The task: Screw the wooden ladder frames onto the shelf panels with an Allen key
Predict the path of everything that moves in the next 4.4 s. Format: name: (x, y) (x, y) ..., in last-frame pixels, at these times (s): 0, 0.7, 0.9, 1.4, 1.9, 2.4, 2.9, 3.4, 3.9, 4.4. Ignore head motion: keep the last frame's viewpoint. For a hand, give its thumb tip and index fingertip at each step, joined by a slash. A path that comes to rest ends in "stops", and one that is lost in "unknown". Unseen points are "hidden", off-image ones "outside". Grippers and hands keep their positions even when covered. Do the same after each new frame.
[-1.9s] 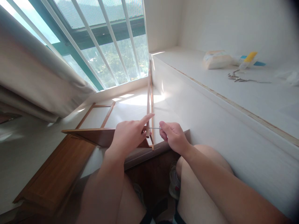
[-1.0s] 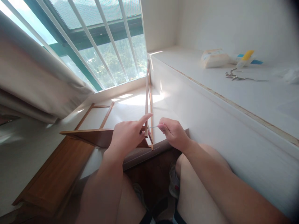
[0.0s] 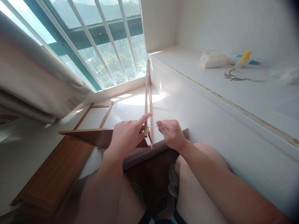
right hand: (158, 123)/(165, 134) (159, 123)/(165, 132) (157, 125)/(163, 132) (157, 126)/(164, 135) (158, 124)/(165, 135) (161, 125)/(163, 137) (161, 125)/(164, 135) (160, 125)/(163, 134) (162, 123)/(162, 129) (162, 125)/(162, 128)

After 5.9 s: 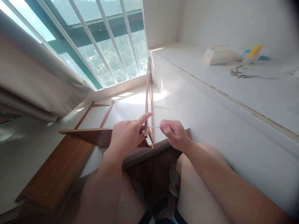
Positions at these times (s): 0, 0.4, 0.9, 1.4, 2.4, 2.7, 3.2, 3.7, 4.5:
silver Allen key: (156, 127) (156, 127) (155, 127) (155, 127) (156, 126) (166, 122) hidden hidden hidden
left hand: (147, 130)/(151, 115) (147, 130)/(151, 115) (146, 131)/(150, 115) (146, 131)/(151, 115) (145, 130)/(151, 115) (145, 130)/(150, 114) (139, 129)/(148, 112) unknown
right hand: (162, 124)/(168, 135) (162, 125)/(165, 135) (160, 127)/(161, 133) (161, 124)/(162, 133) (162, 122)/(164, 137) (174, 115)/(168, 122) (197, 102)/(199, 96) (259, 76)/(247, 73) (254, 78)/(251, 78)

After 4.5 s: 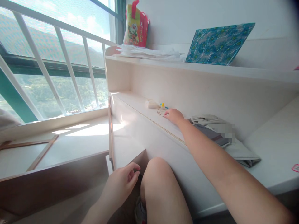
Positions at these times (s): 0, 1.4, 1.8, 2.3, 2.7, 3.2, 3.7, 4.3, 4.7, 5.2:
small metal screw: hidden (165, 116) (165, 116) (163, 112) (154, 112) (124, 171) (119, 173) (118, 174) stops
left hand: (138, 172)/(140, 173) (134, 174)/(135, 176) (133, 173)/(134, 176) (132, 175)/(133, 178) (137, 185)/(136, 185) (112, 196)/(112, 191) (109, 191)/(109, 182) (110, 188)/(110, 181) (114, 186)/(112, 178) (90, 178)/(85, 176)
right hand: (165, 116)/(165, 116) (167, 117)/(166, 116) (167, 116)/(167, 116) (164, 113)/(164, 113) (155, 113)/(154, 114) (126, 170)/(126, 172) (121, 174)/(120, 173) stops

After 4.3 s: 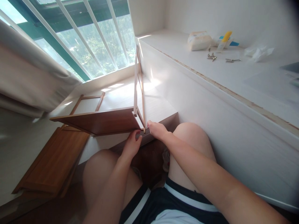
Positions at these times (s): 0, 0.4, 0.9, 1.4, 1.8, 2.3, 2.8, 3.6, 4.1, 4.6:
small metal screw: (147, 128) (147, 128) (147, 128) (146, 129) (147, 129) (147, 128) (147, 128) (145, 132) stops
left hand: (141, 136)/(141, 131) (143, 135)/(142, 130) (122, 126)/(118, 124) (125, 116)/(118, 115) (126, 117)/(115, 117) (126, 114)/(120, 115) (126, 116)/(121, 115) (124, 123)/(112, 123) (113, 123)/(109, 112) (138, 135)/(138, 140)
right hand: (151, 128)/(149, 127) (151, 129)/(149, 127) (151, 128)/(149, 128) (149, 128)/(149, 128) (148, 128)/(148, 129) (149, 128)/(149, 129) (149, 128)/(148, 129) (145, 131)/(146, 135) stops

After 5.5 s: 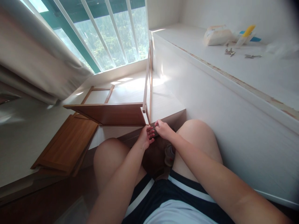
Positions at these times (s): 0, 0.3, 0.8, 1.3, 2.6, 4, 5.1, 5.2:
silver Allen key: hidden hidden (160, 129) (160, 132) (157, 124) stops
left hand: (151, 127)/(153, 129) (160, 134)/(159, 136) (161, 132)/(161, 136) (160, 133)/(159, 136) (150, 126)/(153, 126) stops
right hand: (158, 128)/(157, 127) (159, 128)/(159, 126) (162, 125)/(164, 124) (164, 130)/(164, 134) (160, 124)/(158, 126) stops

